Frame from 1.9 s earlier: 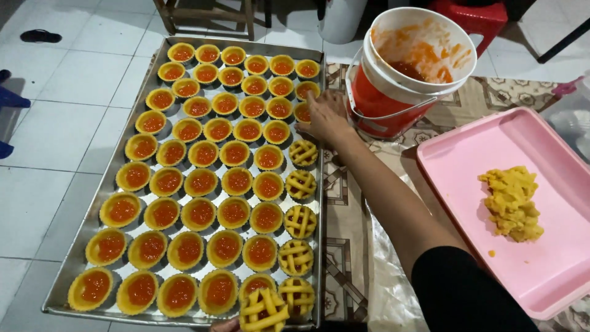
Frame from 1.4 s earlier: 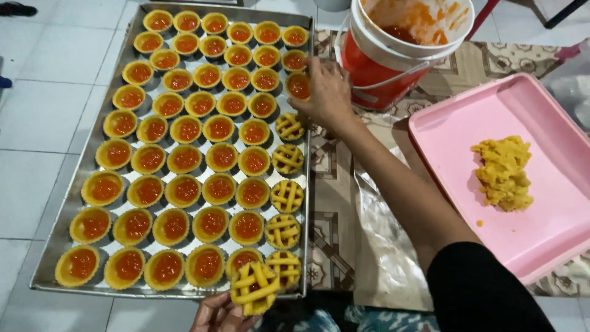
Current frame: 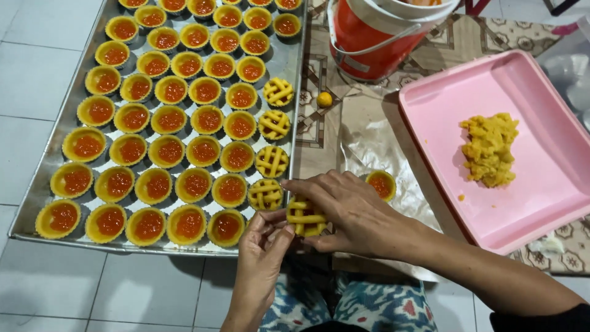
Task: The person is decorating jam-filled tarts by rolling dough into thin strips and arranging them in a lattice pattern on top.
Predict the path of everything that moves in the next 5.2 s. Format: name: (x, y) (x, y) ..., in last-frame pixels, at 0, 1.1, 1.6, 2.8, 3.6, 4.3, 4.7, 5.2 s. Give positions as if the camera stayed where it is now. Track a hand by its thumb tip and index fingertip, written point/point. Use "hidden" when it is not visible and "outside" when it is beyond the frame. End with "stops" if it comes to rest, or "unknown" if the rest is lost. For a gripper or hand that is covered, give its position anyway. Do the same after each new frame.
lattice-topped tart: (307, 216) (288, 57) stops
small piece of yellow dough: hidden hidden hidden hidden hidden (487, 196) (423, 244) (455, 267)
left hand: (291, 228)/(290, 213) (239, 247)/(245, 230) (232, 260)/(236, 241) (308, 295)/(310, 283) (357, 188)/(346, 184) (387, 192)/(377, 189) (428, 217)/(424, 200) (422, 243)/(430, 206)
right hand: (312, 242)/(287, 185) (292, 73)/(282, 33) (294, 62)/(288, 15) (499, 147)/(505, 137) (508, 173)/(510, 161) (497, 202)/(498, 184) (456, 219)/(450, 188) (499, 250)/(509, 193)

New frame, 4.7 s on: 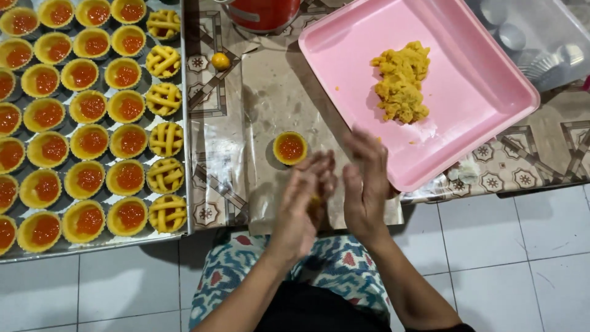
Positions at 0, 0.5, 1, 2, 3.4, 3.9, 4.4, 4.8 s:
small piece of yellow dough: (315, 200) (322, 221) (312, 235) (287, 274) (284, 223) (287, 205) (281, 232) (275, 260)
left hand: (313, 172)/(322, 154) (288, 203)/(314, 160) (280, 204)/(303, 160) (258, 204)/(283, 159) (254, 187)/(296, 161) (290, 207)/(276, 176) (280, 240)/(249, 185) (253, 199)/(287, 164)
right hand: (338, 170)/(338, 137) (350, 197)/(363, 134) (341, 252)/(358, 181) (332, 292)/(317, 232) (297, 231)/(305, 160) (290, 217)/(300, 156) (264, 309)/(257, 259) (274, 312)/(276, 231)

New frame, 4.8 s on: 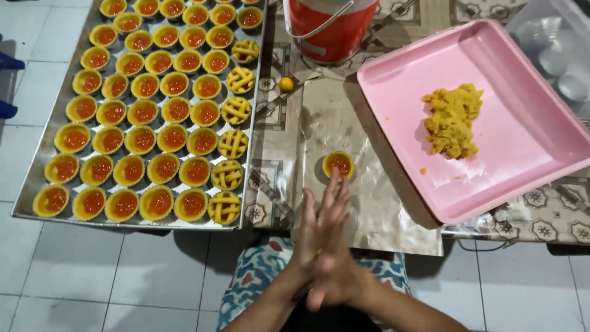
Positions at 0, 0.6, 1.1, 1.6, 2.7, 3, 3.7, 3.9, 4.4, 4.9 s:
small piece of yellow dough: (319, 253) (335, 233) (323, 242) hidden (316, 225) (308, 238) (292, 264) (283, 258) (283, 256) (285, 251)
left hand: (304, 196)/(336, 172) (313, 198)/(345, 173) (321, 200)/(335, 166) (307, 192)/(343, 170) (305, 199)/(328, 188) (311, 216)/(329, 170) (268, 209)/(309, 196) (260, 207)/(298, 191) stops
right hand: (317, 294)/(331, 218) (352, 245)/(372, 187) (330, 279)/(354, 223) (310, 311)/(323, 224) (324, 247)/(327, 192) (301, 233)/(301, 181) (357, 132)/(359, 137) (361, 123)/(359, 123) (368, 134)/(367, 131) (374, 127)/(374, 129)

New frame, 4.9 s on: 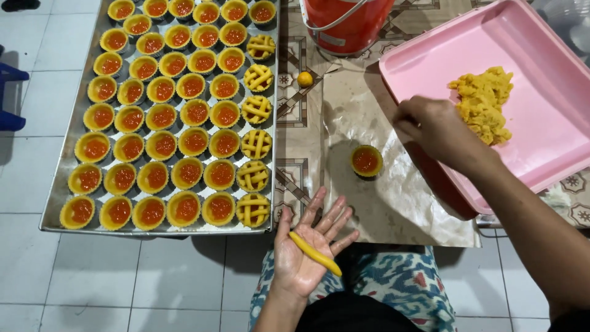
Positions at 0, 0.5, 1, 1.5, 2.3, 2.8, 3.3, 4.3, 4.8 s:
small piece of yellow dough: (315, 254) hidden hidden hidden hidden hidden (340, 230) (355, 223) (419, 206)
left hand: (285, 207)/(324, 189) (309, 211)/(334, 172) (330, 220)/(321, 183) (323, 205)/(347, 178) (309, 201)/(340, 175) (335, 226)/(332, 185) (302, 186)/(348, 173) (364, 211)/(364, 172) (385, 152)/(436, 115)
right hand: (398, 122)/(397, 125) (305, 263)/(301, 212) (335, 298)/(340, 224) (344, 283)/(351, 204) (332, 325)/(329, 278) (328, 305)/(323, 265) (374, 187)/(374, 135) (389, 185)/(366, 136) (461, 124)/(467, 103)

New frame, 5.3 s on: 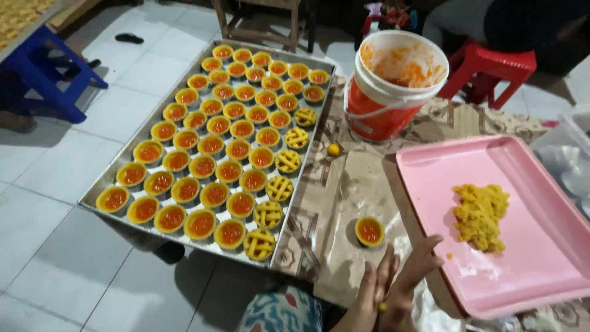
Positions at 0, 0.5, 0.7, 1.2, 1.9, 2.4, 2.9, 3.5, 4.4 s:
small piece of yellow dough: (383, 306) (365, 317) (367, 323) (359, 316) (356, 299) hidden hidden (365, 304) (348, 292)
left hand: (368, 264)/(397, 250) (348, 264)/(391, 274) (343, 262)/(391, 265) (337, 260)/(380, 259) (325, 244)/(362, 240) (341, 292)/(350, 248) (334, 261)/(380, 251) (340, 257)/(373, 248) (322, 244)/(364, 239)

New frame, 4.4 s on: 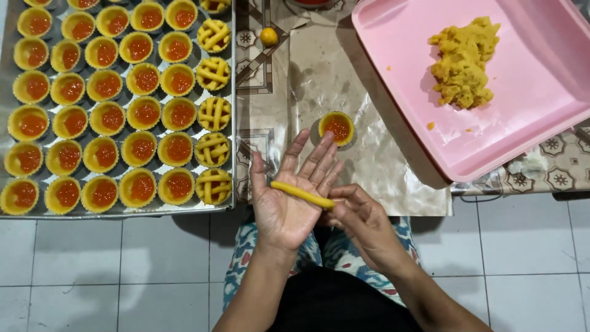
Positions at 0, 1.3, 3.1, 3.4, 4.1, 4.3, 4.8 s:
small piece of yellow dough: (302, 195) (358, 200) (377, 229) (344, 258) (356, 218) (344, 203) (336, 211)
left hand: (258, 154)/(306, 132) (365, 222)/(365, 184) (341, 226)/(376, 161) (320, 210)/(350, 142) (319, 188)/(359, 144) (291, 157)/(352, 131) (314, 184)/(336, 138)
right hand: (339, 208)/(330, 195) (362, 209)/(380, 165) (369, 202)/(423, 136) (367, 312)/(374, 246) (377, 246)/(390, 162) (393, 186)/(390, 109) (342, 239)/(369, 160)

